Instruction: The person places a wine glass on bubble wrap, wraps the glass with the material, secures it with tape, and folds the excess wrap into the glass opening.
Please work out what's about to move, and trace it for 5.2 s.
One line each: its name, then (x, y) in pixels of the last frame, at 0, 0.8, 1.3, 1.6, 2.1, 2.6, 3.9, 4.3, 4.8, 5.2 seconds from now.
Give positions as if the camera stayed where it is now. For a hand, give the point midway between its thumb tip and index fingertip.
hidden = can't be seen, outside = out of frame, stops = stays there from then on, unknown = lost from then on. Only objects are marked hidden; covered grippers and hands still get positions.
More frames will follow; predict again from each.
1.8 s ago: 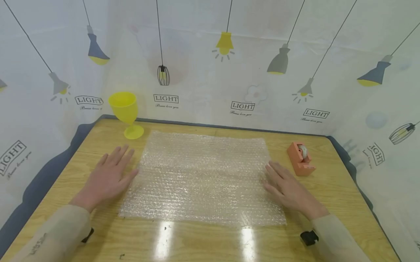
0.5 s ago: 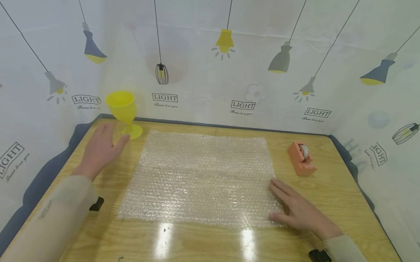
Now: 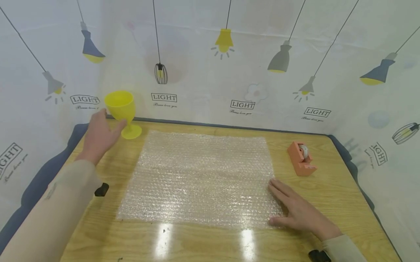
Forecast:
yellow plastic wine glass: (124, 114) (125, 115) (126, 115) (126, 116) (123, 118) (119, 126) (130, 131) (134, 133) (140, 135) (145, 137)
left hand: (120, 114) (124, 105) (124, 104) (125, 105) (123, 107) (119, 114) (131, 119) (136, 123) (143, 125) (148, 127)

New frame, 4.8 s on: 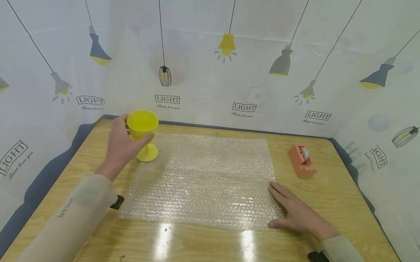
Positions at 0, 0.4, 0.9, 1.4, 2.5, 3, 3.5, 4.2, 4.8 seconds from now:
yellow plastic wine glass: (144, 135) (148, 137) (154, 139) (161, 142) (179, 150) (188, 152) (195, 153) (204, 155) (211, 160)
left hand: (147, 125) (152, 127) (157, 130) (164, 132) (182, 141) (190, 144) (197, 146) (206, 147) (214, 151)

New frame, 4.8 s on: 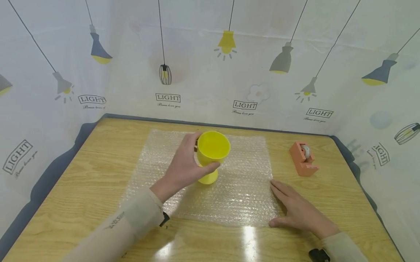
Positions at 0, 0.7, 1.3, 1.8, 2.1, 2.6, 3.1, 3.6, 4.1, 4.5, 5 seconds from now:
yellow plastic wine glass: (211, 158) (221, 163) (228, 167) (236, 170) (240, 173) (247, 176) (252, 179) (254, 180) stops
left hand: (214, 149) (223, 154) (230, 157) (237, 161) (242, 163) (248, 161) (250, 159) (251, 157) (251, 157) (251, 158) (248, 161)

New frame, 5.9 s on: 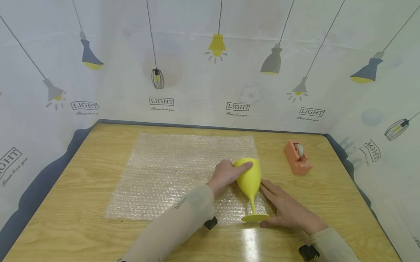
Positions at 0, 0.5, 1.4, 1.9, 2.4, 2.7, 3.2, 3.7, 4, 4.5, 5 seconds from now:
yellow plastic wine glass: (250, 186) (250, 186) (251, 186) (250, 186) (248, 186) (245, 186) (243, 186) (241, 186) (240, 186) (238, 186) (234, 186)
left hand: (244, 166) (244, 164) (244, 165) (243, 164) (237, 162) (234, 161) (235, 157) (239, 162) (242, 164) (242, 167) (235, 169)

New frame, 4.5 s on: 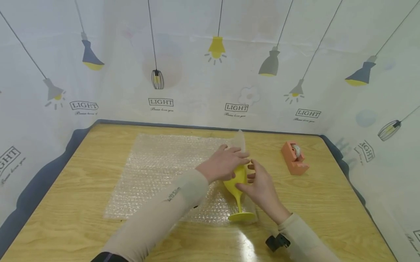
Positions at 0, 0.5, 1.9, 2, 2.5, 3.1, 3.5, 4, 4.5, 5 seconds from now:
yellow plastic wine glass: (237, 186) (233, 186) (229, 185) (228, 185) (229, 184) (229, 185) (227, 185) (224, 185) (222, 185) (220, 186)
left hand: (241, 167) (234, 169) (219, 173) (219, 173) (220, 172) (220, 170) (218, 172) (214, 171) (212, 173) (219, 173)
right hand: (243, 169) (245, 168) (236, 174) (236, 174) (237, 173) (237, 173) (234, 172) (230, 172) (226, 171) (222, 171)

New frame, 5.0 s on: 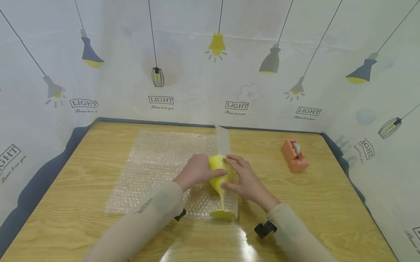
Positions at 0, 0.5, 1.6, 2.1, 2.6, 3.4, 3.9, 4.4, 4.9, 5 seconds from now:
yellow plastic wine glass: (220, 183) (218, 183) (212, 182) (209, 183) (209, 183) (207, 183) (205, 183) (200, 183) stops
clear bubble wrap sheet: (182, 173) (181, 173) (179, 173) (178, 173) (178, 173) (176, 174) (175, 174) (173, 173) stops
left hand: (219, 170) (215, 172) (206, 171) (201, 165) (201, 163) (199, 167) stops
right hand: (222, 169) (221, 168) (220, 165) (218, 166) (215, 166) (215, 167) (213, 167) (209, 166) stops

